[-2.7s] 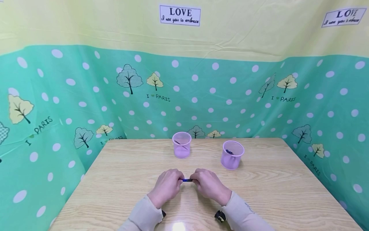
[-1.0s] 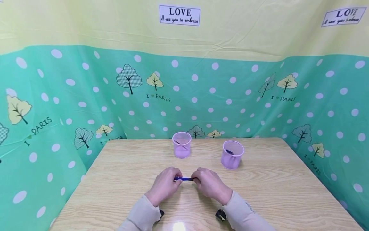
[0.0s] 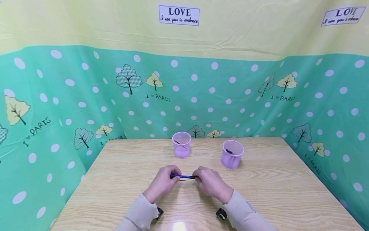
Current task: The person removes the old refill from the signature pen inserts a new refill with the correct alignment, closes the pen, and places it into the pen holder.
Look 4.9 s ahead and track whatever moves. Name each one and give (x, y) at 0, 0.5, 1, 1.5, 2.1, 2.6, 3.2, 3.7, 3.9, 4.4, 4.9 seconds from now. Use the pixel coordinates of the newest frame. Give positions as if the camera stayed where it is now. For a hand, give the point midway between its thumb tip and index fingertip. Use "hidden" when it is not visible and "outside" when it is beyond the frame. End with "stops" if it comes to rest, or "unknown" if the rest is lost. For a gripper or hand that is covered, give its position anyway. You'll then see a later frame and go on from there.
left hand: (178, 178) (177, 176) (176, 175) (176, 173) stops
right hand: (192, 180) (192, 179) (194, 175) (200, 172) (207, 167) (211, 162) (217, 157) (220, 155) (221, 155) (224, 150) (227, 150)

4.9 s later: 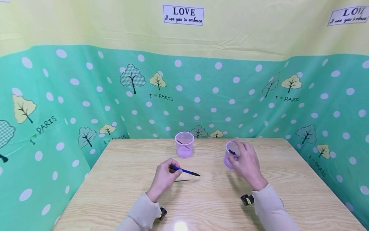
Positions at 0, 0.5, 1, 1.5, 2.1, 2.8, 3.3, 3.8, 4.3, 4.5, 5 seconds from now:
blue and black pen: (185, 171) (185, 171) (185, 171) (185, 171) (185, 170) (186, 170) (189, 164) (193, 158) (196, 151) (197, 150) (202, 145)
right hand: (230, 150) (233, 149) (237, 150) (239, 150) (238, 152) (235, 155) stops

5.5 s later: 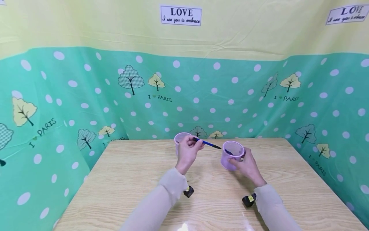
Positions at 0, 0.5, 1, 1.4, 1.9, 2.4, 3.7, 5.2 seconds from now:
blue and black pen: (207, 143) (211, 143) (217, 144) (221, 146) (225, 150) (227, 152) stops
left hand: (199, 142) (203, 141) (209, 142) (214, 143) (218, 146) (220, 147) (223, 150) (208, 158)

